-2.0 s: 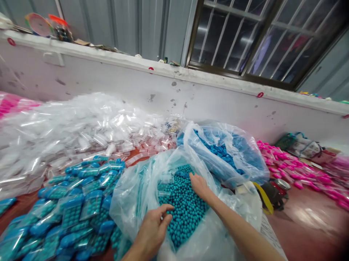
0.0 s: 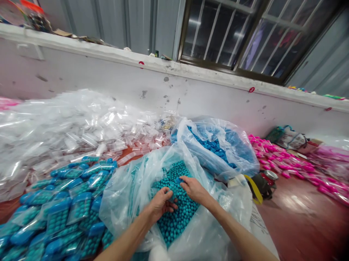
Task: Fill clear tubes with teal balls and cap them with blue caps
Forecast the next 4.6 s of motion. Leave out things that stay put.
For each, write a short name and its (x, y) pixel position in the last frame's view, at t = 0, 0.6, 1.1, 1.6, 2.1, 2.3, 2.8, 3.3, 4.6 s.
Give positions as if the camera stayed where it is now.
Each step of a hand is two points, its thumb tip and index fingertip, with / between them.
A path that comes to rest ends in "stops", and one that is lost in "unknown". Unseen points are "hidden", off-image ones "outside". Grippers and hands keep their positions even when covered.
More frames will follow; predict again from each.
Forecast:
clear tube of teal balls: (170, 199) (171, 203) (171, 207) (168, 209) (165, 208) (170, 225) (170, 213) (166, 218) hidden
blue cap: hidden (175, 193) (173, 197) (171, 198) (168, 200) (173, 217) (171, 202) (166, 206) hidden
left hand: (176, 191)/(171, 193) (177, 198)/(176, 197) (176, 198)/(174, 191) (175, 200)/(173, 193) (172, 205)/(170, 196) (175, 221)/(177, 212) (177, 208)/(174, 195) (173, 208)/(171, 203) (71, 208)/(72, 196)
right hand: (182, 185)/(177, 184) (181, 191)/(175, 191) (179, 196)/(174, 198) (178, 200)/(173, 204) (175, 206)/(175, 193) (177, 227)/(177, 217) (163, 232)/(169, 195) (161, 230)/(164, 200) (155, 236)/(150, 209)

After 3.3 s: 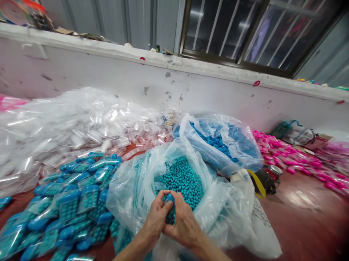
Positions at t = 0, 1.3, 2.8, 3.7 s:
left hand: (176, 200)/(174, 196) (80, 199)/(81, 187) (140, 211)/(143, 199) (133, 210)/(140, 197)
right hand: (165, 220)/(167, 192) (159, 226)/(154, 201) (132, 246)/(138, 199) (137, 256)/(146, 199)

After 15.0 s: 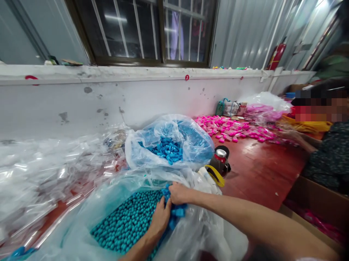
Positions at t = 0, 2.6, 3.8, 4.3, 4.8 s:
bunch of blue caps: (174, 203) (155, 194) (155, 206) stops
left hand: (168, 198)/(167, 193) (142, 182)/(145, 178) outside outside outside/(83, 248)
right hand: (170, 199)/(168, 195) (155, 177)/(152, 176) (143, 214)/(142, 213) (80, 210)/(75, 214) (89, 250)/(84, 254)

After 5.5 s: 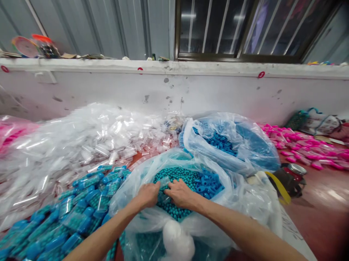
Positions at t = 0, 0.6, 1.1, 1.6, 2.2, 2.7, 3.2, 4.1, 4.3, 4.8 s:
clear tube of teal balls: (163, 186) (172, 188) (176, 197) (177, 199) (179, 201) (175, 199) (175, 203) (176, 200) stops
left hand: (155, 196)/(160, 189) (174, 185)/(177, 183) (174, 204)/(176, 205) unknown
right hand: (171, 198)/(168, 195) (175, 189)/(176, 195) (186, 187)/(184, 185) (191, 192)/(186, 189) (195, 184)/(195, 187) (191, 186)/(193, 187) (192, 192)/(192, 186) (190, 193)/(185, 192) (184, 193)/(184, 195) (186, 196)/(182, 192)

